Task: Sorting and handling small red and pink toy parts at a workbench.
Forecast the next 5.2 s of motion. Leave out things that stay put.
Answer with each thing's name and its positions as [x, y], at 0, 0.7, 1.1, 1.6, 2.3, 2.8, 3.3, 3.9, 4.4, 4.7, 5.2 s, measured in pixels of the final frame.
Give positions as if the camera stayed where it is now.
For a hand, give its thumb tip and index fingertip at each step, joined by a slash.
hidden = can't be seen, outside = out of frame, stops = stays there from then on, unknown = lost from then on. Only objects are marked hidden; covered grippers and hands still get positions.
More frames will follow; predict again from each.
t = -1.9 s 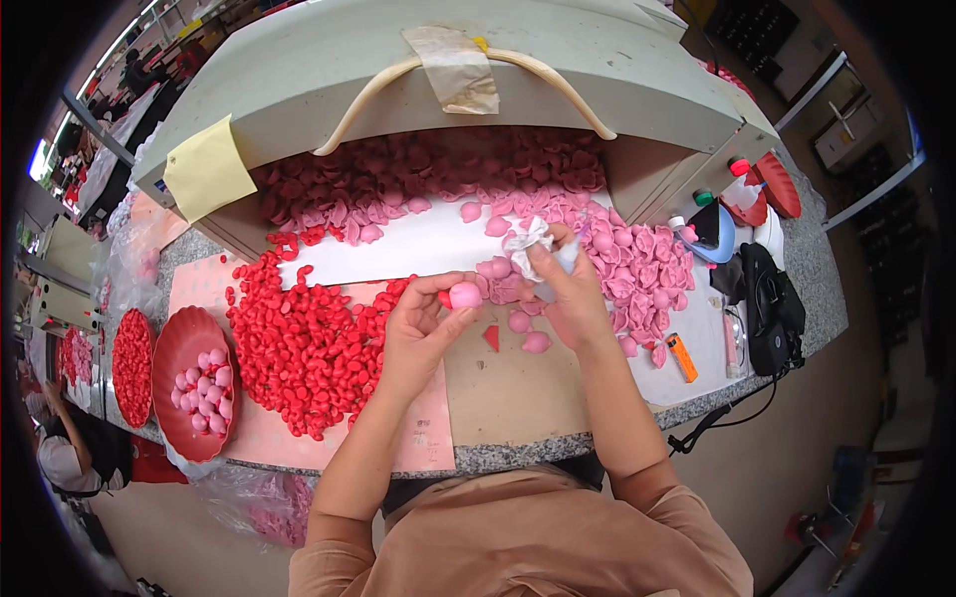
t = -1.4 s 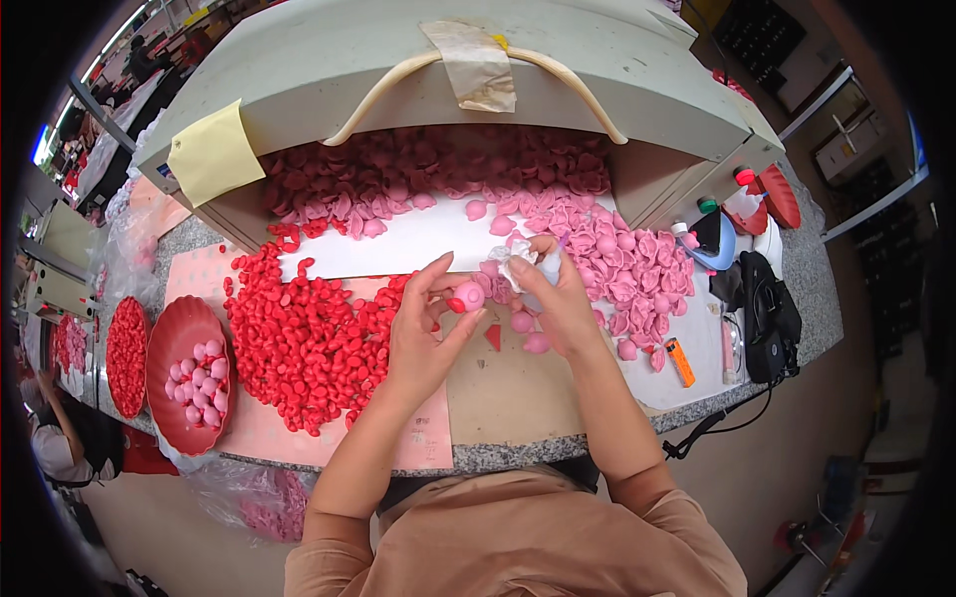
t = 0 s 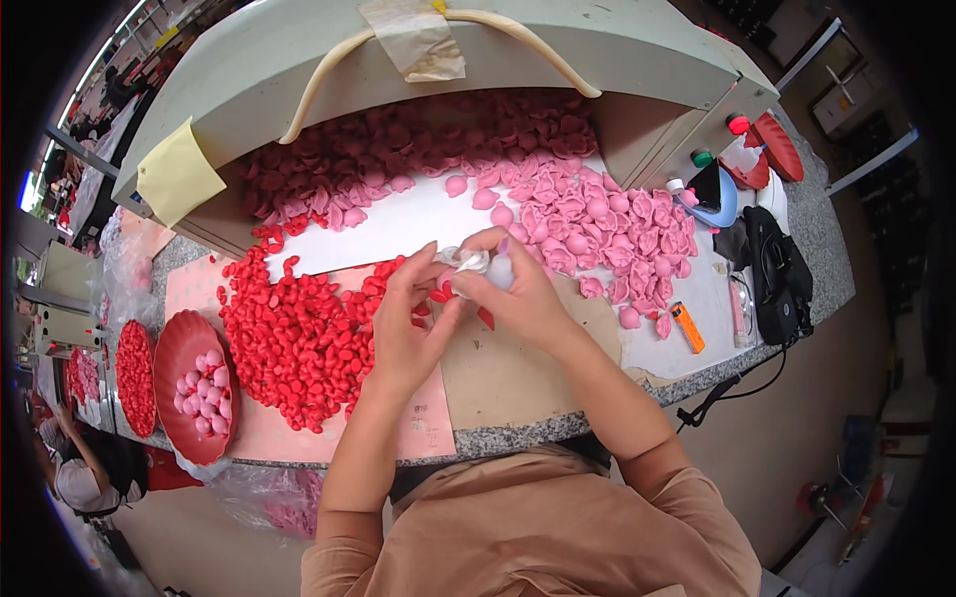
pink round toy with red base: [445, 287] [442, 274] [446, 270] [447, 272] [439, 267] [450, 269] [450, 278] stops
crumpled white tissue: [466, 261] [483, 273] [480, 327] stops
left hand: [457, 296]/[418, 244] [452, 289]/[417, 241] [452, 287]/[435, 262] [450, 291]/[437, 262] [447, 286]/[426, 266] [438, 277]/[437, 258] [440, 284]/[436, 271] [433, 278]/[440, 261] [437, 283]/[444, 266] stops
right hand: [466, 273]/[468, 257] [475, 269]/[469, 250] [472, 271]/[460, 253] [466, 281]/[451, 255] [459, 267]/[445, 256] [464, 273]/[447, 255] [463, 279]/[446, 261] [462, 279]/[448, 264] [462, 282]/[450, 270] stops

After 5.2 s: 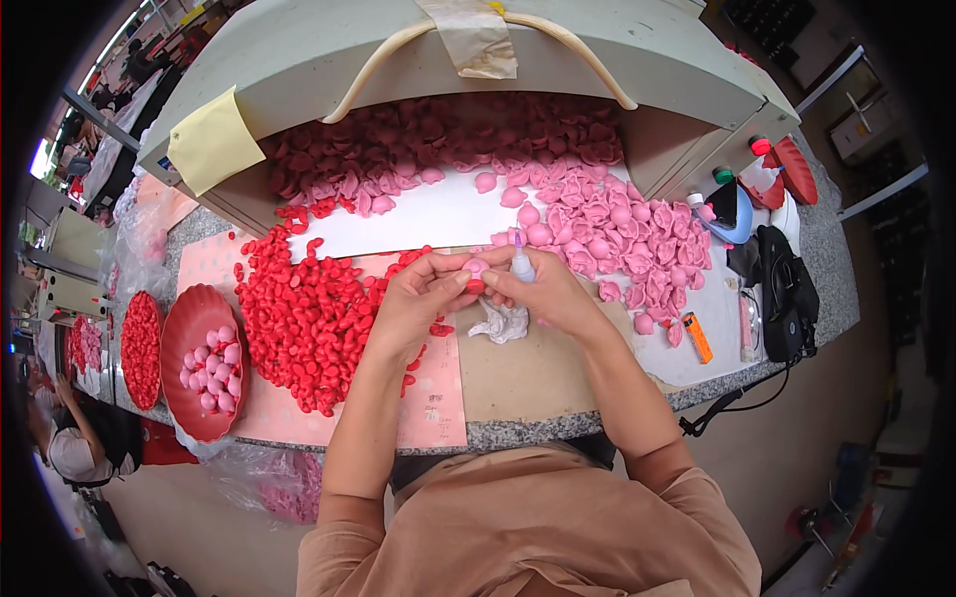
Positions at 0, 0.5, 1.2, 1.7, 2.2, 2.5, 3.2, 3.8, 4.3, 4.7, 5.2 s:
pink round toy with red base: [475, 275] [474, 274] [475, 274] [476, 274] [476, 274] [475, 269] [294, 288] hidden hidden hidden hidden
small glue bottle with purple nozzle: [521, 264] [520, 263] [521, 265] [520, 265] [522, 267] [525, 264] [547, 268] [566, 246] [533, 251] stops
pink toy shell: hidden hidden hidden hidden hidden hidden hidden [347, 211] [422, 227] [461, 265] [425, 236]
left hand: [462, 274]/[468, 262] [462, 275]/[468, 263] [464, 275]/[468, 262] [462, 275]/[468, 262] [463, 277]/[468, 263] [462, 270]/[467, 253] [302, 284]/[290, 271] [356, 215]/[349, 201] [418, 228]/[433, 221] [458, 266]/[463, 247] [424, 249]/[423, 218]
right hand: [487, 277]/[474, 266] [487, 277]/[475, 267] [487, 278]/[475, 267] [487, 276]/[473, 266] [488, 277]/[475, 267] [490, 273]/[475, 258] [535, 241]/[514, 246] [531, 236]/[539, 228] [499, 256]/[508, 246] [492, 266]/[496, 251] [496, 261]/[494, 259]

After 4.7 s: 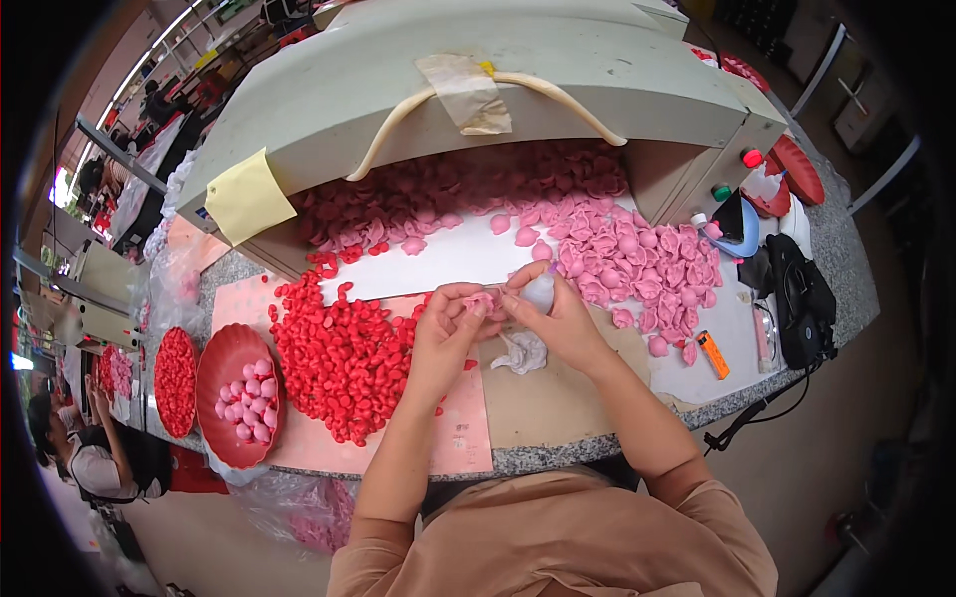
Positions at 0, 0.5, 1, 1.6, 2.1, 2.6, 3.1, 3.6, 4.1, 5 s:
small glue bottle with purple nozzle: [539, 291] [543, 289] [490, 338] [550, 281] [544, 298] [546, 293] [535, 299] [528, 306] stops
pink toy shell: [480, 303] [445, 279] [380, 277] [475, 276] [487, 286] [485, 295] stops
small red toy part: hidden hidden hidden [511, 284] [510, 281] [505, 294] [499, 300] [497, 303] stops
left hand: [476, 304]/[481, 286] [445, 291]/[442, 261] [373, 280]/[375, 257] [469, 283]/[473, 263] [482, 292]/[488, 276] [477, 295]/[482, 285] [481, 297]/[487, 290] [483, 301]/[488, 294] [479, 303]/[489, 297] [477, 304]/[491, 301]
right hand: [507, 302]/[511, 288] [512, 298]/[510, 296] [486, 345]/[473, 324] [516, 287]/[519, 278] [514, 291]/[514, 263] [508, 295]/[503, 278] [500, 301]/[493, 284] [500, 302]/[485, 299] [499, 311]/[488, 309] [492, 316]/[485, 314]

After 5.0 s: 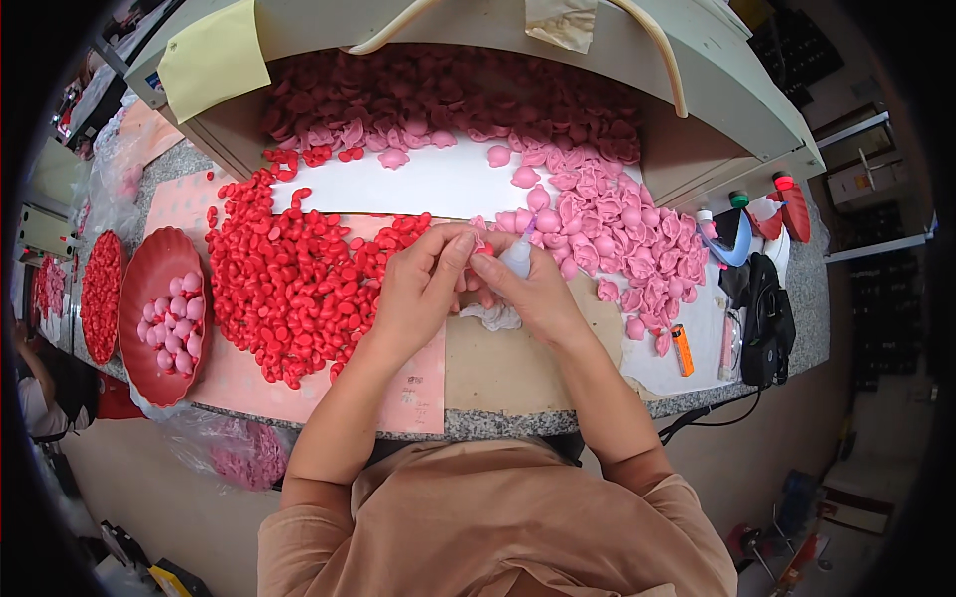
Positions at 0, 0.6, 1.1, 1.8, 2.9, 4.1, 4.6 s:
small glue bottle with purple nozzle: [515, 260] [518, 255] [546, 232] [572, 234] [560, 241] stops
pink toy shell: [476, 239] [476, 237] [438, 206] [475, 238] stops
small red toy part: [484, 251] [483, 251] [445, 223] [458, 239] stops
left hand: [464, 240]/[477, 240] [474, 261]/[470, 205] [425, 222]/[434, 192] [445, 225]/[476, 215] [450, 226]/[480, 220] stops
right hand: [477, 258]/[465, 253] [497, 240]/[475, 243] [524, 249]/[530, 221] [562, 234]/[573, 229] [543, 243]/[561, 235] stops

